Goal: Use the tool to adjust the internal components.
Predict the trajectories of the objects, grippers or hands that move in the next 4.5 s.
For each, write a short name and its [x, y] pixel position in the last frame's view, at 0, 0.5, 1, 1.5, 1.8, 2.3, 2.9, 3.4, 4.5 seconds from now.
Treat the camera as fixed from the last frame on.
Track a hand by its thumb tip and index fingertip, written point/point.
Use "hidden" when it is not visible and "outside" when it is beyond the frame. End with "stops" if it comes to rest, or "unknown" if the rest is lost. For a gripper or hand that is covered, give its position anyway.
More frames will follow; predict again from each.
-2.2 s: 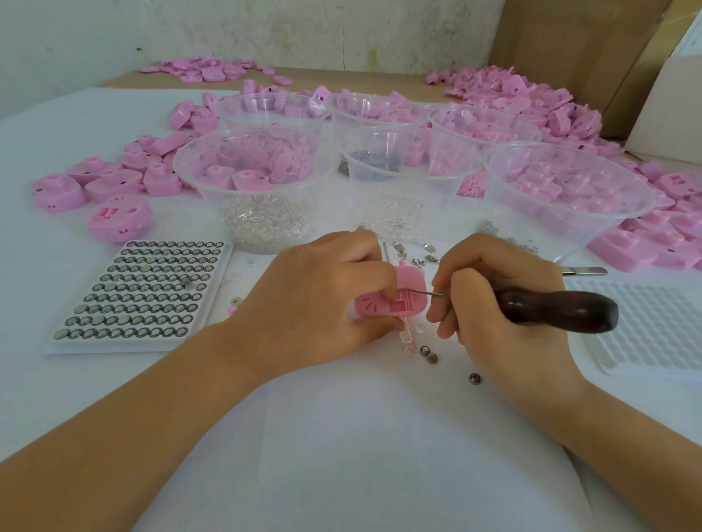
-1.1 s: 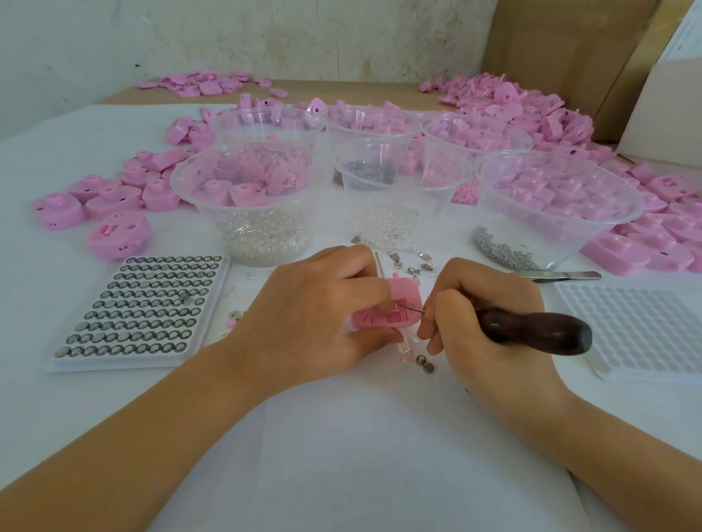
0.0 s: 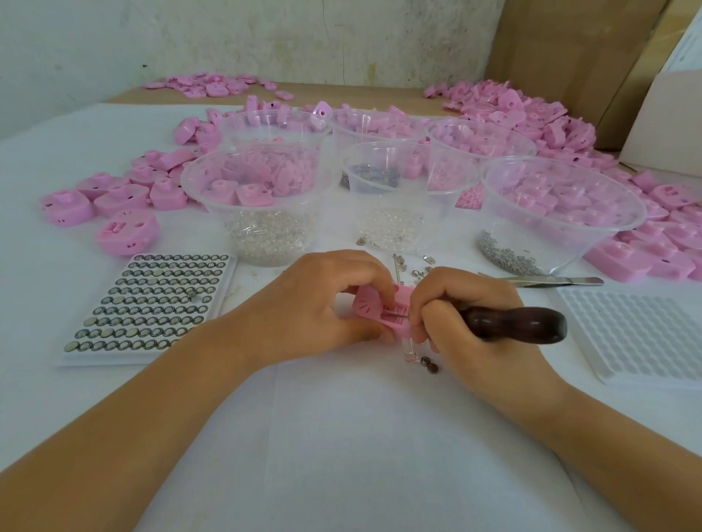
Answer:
pink plastic toy camera: [384, 309] [385, 310] [389, 310] [389, 310] [390, 311] [390, 312] [393, 309] [366, 246] [304, 189]
awl with dark wooden handle: [507, 324] [512, 323] [520, 323] [509, 328] [512, 329] [513, 333] [529, 326] [481, 306] [433, 318]
left hand: [389, 335]/[392, 305] [393, 334]/[392, 307] [392, 330]/[401, 302] [384, 331]/[402, 298] [388, 330]/[401, 300] [388, 331]/[400, 304] [395, 331]/[400, 301] [383, 281]/[369, 212] [335, 207]/[301, 150]
right hand: [421, 312]/[417, 336] [428, 310]/[420, 334] [434, 308]/[426, 333] [429, 306]/[422, 328] [429, 305]/[422, 326] [430, 311]/[422, 333] [443, 301]/[435, 326] [441, 286]/[450, 283] [331, 262]/[310, 245]

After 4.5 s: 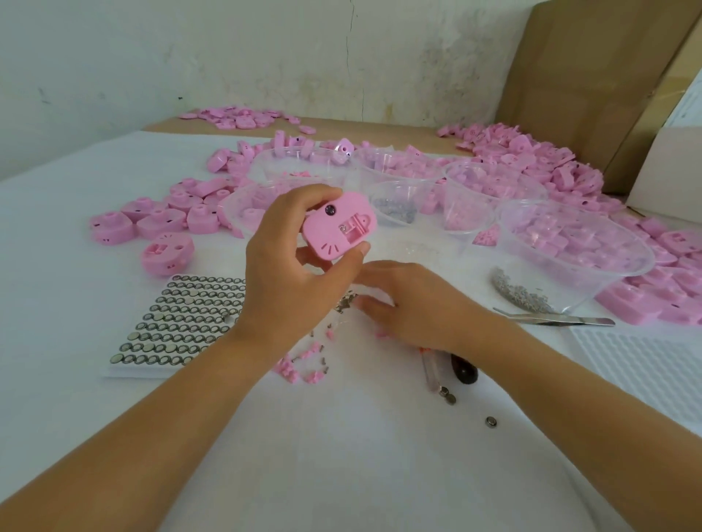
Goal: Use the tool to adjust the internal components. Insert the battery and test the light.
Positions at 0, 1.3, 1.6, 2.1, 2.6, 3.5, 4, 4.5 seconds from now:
pink plastic toy camera: [339, 226] [388, 298] [385, 296] [381, 291] [383, 292] [375, 281] stops
small metal contact piece: hidden hidden hidden [421, 253] [420, 242] [394, 269] [391, 269] [387, 272]
left hand: [366, 244]/[339, 192] [402, 309]/[432, 251] [396, 310]/[423, 245] [394, 309]/[415, 236] [399, 309]/[416, 233] [398, 293]/[379, 245] [398, 293]/[376, 248] [400, 287]/[376, 248]
right hand: [355, 292]/[335, 274] [418, 267]/[403, 268] [415, 263]/[415, 270] [422, 260]/[408, 257] [422, 251]/[420, 245] [392, 268]/[391, 272] [392, 270]/[388, 275] [390, 278]/[385, 276]

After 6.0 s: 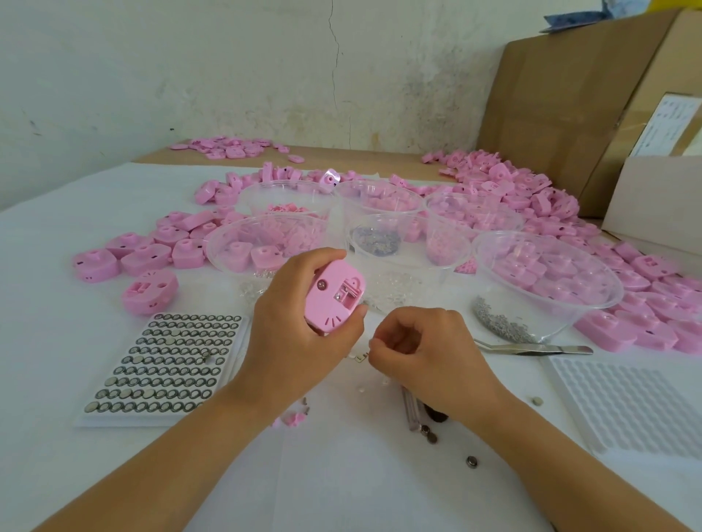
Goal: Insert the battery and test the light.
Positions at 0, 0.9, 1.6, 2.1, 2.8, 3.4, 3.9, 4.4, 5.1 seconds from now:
pink plastic toy camera: [335, 296] [314, 278] [309, 275] [332, 290] [351, 306] [358, 312] [360, 312] [356, 311] [354, 307]
left hand: [366, 306]/[348, 250] [348, 284]/[318, 235] [343, 280]/[313, 231] [361, 303]/[342, 244] [375, 320]/[363, 262] [382, 324]/[365, 266] [384, 325]/[365, 266] [379, 325]/[366, 267] [378, 321]/[362, 263]
right hand: [366, 344]/[371, 354] [348, 372]/[320, 371] [334, 385]/[313, 382] [389, 297]/[392, 274] [382, 299]/[392, 264] [376, 307]/[382, 256] [390, 297]/[398, 251] [395, 291]/[388, 255] [392, 294]/[402, 251]

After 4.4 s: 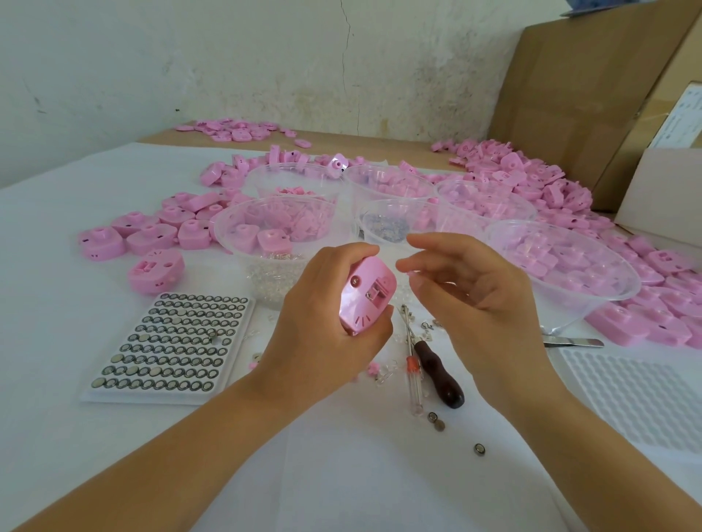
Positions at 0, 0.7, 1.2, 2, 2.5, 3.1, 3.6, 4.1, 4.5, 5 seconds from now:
pink plastic toy camera: [366, 295] [365, 291] [369, 299] [371, 308] [372, 307] [369, 303] [376, 311] [376, 318] [360, 298] [359, 286]
left hand: [389, 311]/[377, 250] [389, 307]/[374, 247] [401, 317]/[395, 258] [399, 335]/[392, 278] [397, 337]/[392, 277] [396, 330]/[387, 270] [385, 331]/[416, 280] [369, 325]/[411, 303] [367, 307]/[390, 267] [359, 290]/[377, 255]
right hand: [407, 276]/[403, 237] [405, 278]/[418, 233] [405, 294]/[395, 244] [396, 310]/[385, 220] [399, 301]/[384, 240] [393, 309]/[381, 283] [377, 315]/[385, 302] [383, 322]/[395, 306] [383, 319]/[395, 308] [367, 378]/[360, 377]

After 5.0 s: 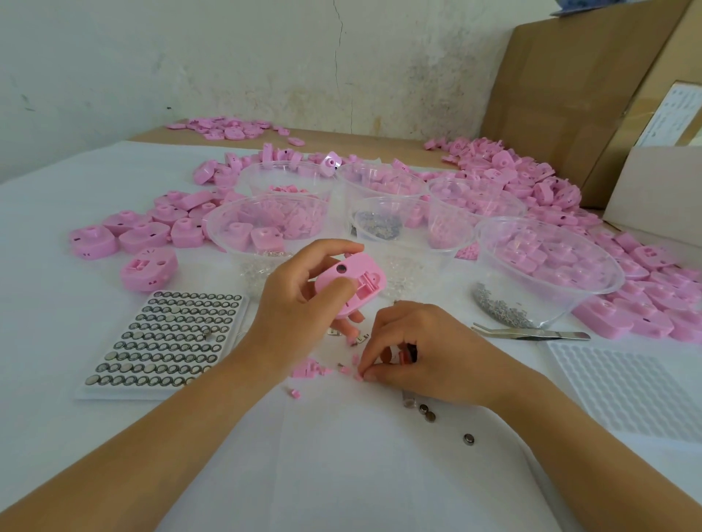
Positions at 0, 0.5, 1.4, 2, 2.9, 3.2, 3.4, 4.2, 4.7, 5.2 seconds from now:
pink plastic toy camera: [351, 282] [350, 283] [358, 287] [357, 286] [359, 287] [359, 287] [359, 287] [372, 283] stops
silver button battery: hidden [388, 368] [394, 380] [393, 377] [407, 274] [411, 271] [413, 277] [400, 273] [393, 270] [385, 278]
left hand: [351, 285]/[369, 251] [349, 286]/[369, 252] [336, 283]/[377, 256] [337, 281]/[376, 255] [345, 284]/[372, 255] [345, 284]/[373, 255] [345, 284]/[373, 255] [375, 294]/[384, 252] [397, 305]/[384, 255] [394, 305]/[386, 262]
right hand: [360, 372]/[352, 371] [374, 324]/[387, 332] [379, 363]/[372, 372] [385, 365]/[374, 371] [416, 282]/[403, 271] [412, 275]/[408, 265] [414, 276]/[409, 271] [399, 275]/[399, 269] [392, 275]/[390, 274] [392, 282]/[384, 280]

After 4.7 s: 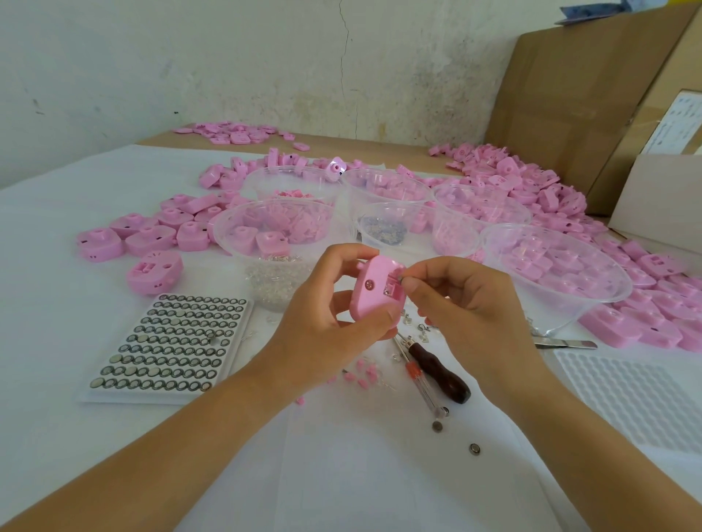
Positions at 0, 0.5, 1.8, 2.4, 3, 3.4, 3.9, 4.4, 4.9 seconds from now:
pink plastic toy camera: [378, 291] [378, 294] [351, 292] [355, 296] [362, 294] [367, 299] [366, 296] [337, 278] [323, 270]
tiny pink plastic switch: hidden hidden [363, 376] [407, 276] [388, 295] [387, 294] hidden hidden hidden
left hand: [403, 311]/[391, 261] [400, 311]/[393, 268] [354, 276]/[366, 267] [367, 289]/[376, 264] [382, 296]/[385, 266] [396, 311]/[392, 265] [391, 298]/[387, 265] [356, 275]/[356, 245] [341, 268]/[344, 246]
right hand: [399, 281]/[397, 280] [398, 288]/[390, 286] [359, 369]/[353, 373] [407, 282]/[404, 268] [390, 298]/[390, 297] [396, 297]/[391, 297] [405, 286]/[398, 285] [379, 352]/[368, 355] [354, 362]/[345, 357]

